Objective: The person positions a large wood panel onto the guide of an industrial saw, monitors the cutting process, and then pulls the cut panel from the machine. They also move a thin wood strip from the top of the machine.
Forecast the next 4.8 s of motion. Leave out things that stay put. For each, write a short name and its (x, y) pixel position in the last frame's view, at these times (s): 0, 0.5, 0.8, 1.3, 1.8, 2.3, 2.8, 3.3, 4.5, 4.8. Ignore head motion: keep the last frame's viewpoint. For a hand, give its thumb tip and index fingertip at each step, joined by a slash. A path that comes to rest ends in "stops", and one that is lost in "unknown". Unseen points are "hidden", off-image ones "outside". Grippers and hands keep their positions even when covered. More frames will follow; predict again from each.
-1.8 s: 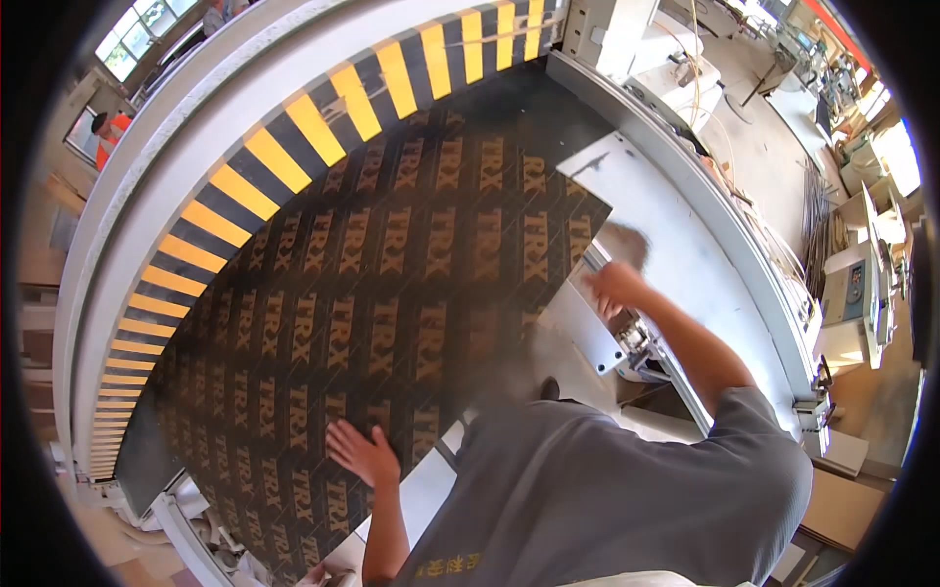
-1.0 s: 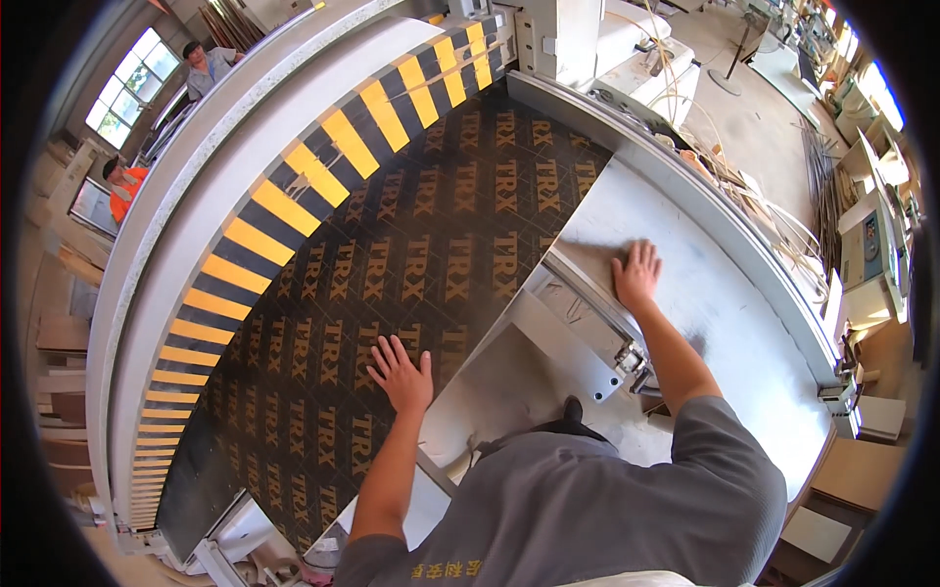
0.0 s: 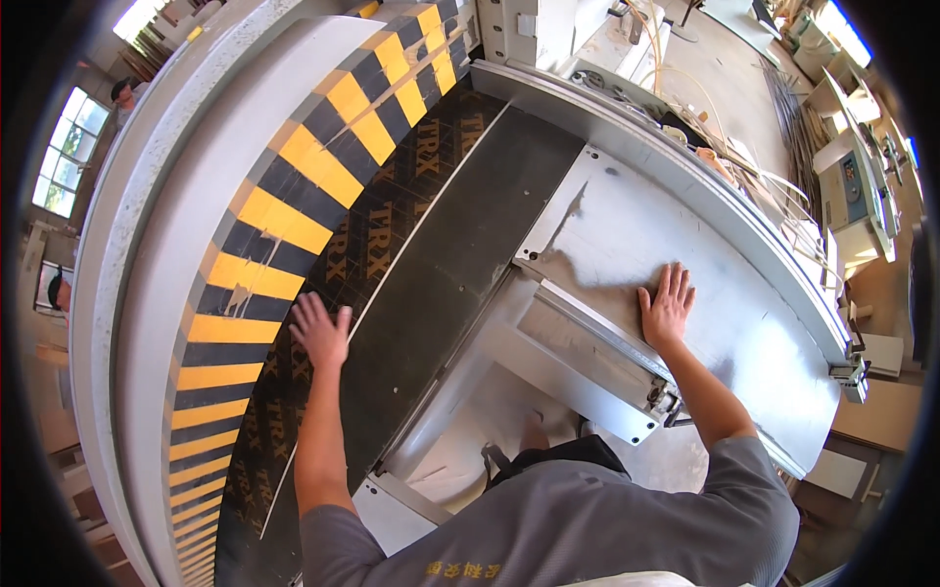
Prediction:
large dark wood panel with TRX print: (335, 276) (329, 262) (329, 259) (322, 257) (322, 250) (267, 368) stops
left hand: (347, 309)/(311, 294) (344, 288)/(313, 264) (331, 277)/(305, 263) (318, 268)/(295, 262) (316, 263)/(295, 259) (414, 329)/(395, 298) (382, 454)/(362, 435) (397, 458)/(387, 438) stops

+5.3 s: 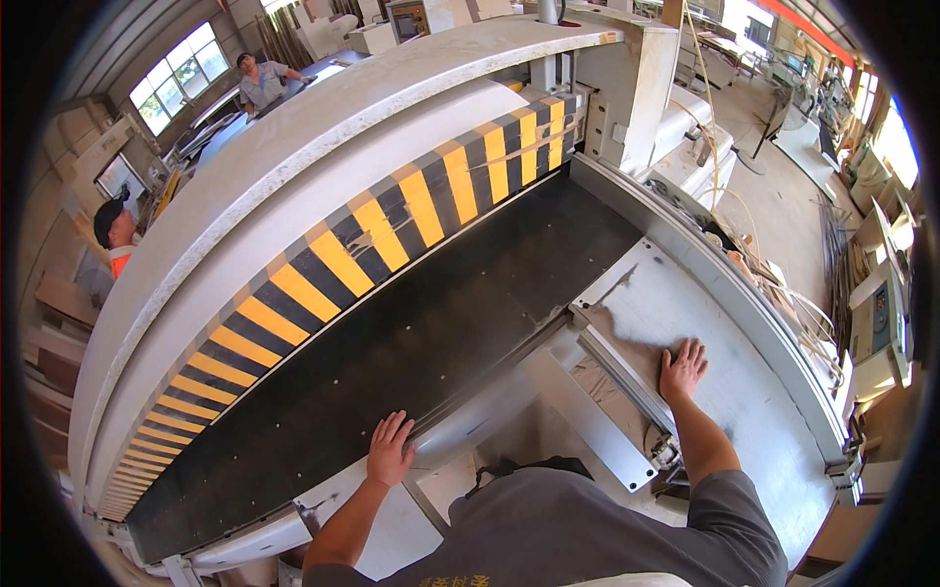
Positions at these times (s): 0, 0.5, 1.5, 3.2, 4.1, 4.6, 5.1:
left hand: (413, 445)/(412, 421) (414, 445)/(413, 421) (388, 446)/(388, 419) stops

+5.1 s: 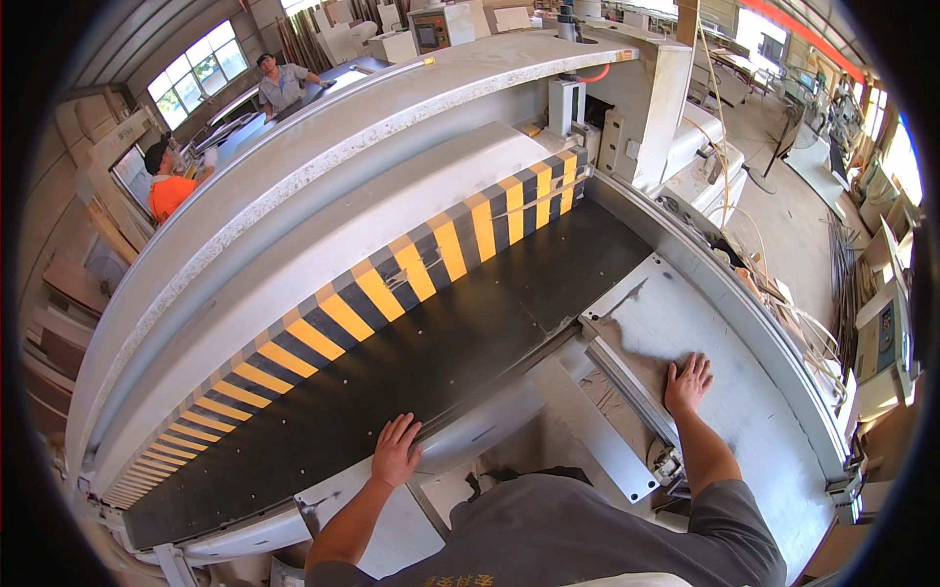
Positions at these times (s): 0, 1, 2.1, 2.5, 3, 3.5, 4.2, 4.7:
long thin wood strip: hidden hidden hidden hidden hidden hidden (525, 440) (684, 472)

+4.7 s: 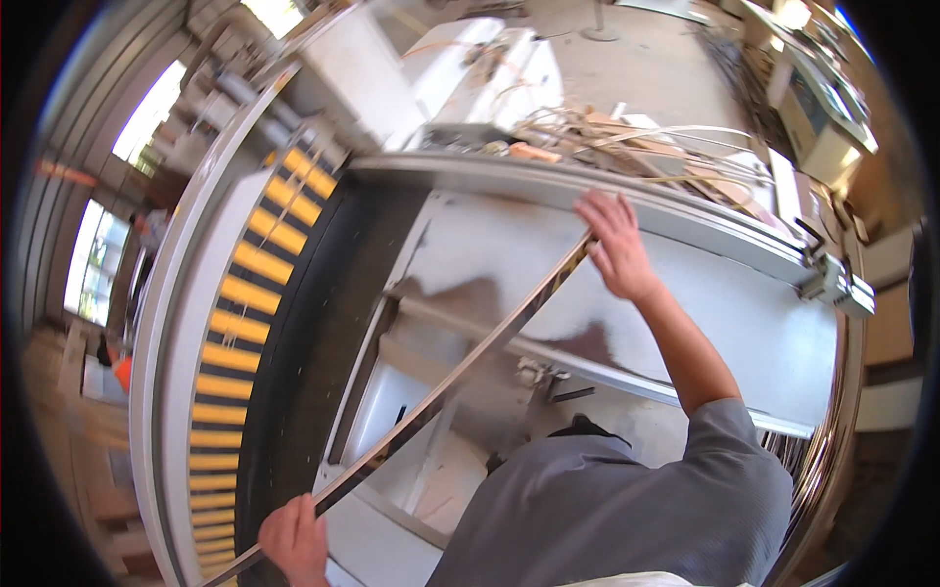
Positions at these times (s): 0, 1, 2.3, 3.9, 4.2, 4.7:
long thin wood strip: (433, 401) (840, 103) hidden hidden hidden hidden
left hand: (315, 511)/(302, 496) (443, 334)/(447, 298) (392, 505)/(374, 514) (353, 557)/(354, 568) stops
right hand: (595, 249)/(592, 206) (847, 175)/(860, 193) (626, 281)/(633, 253) (537, 246)/(554, 224) stops

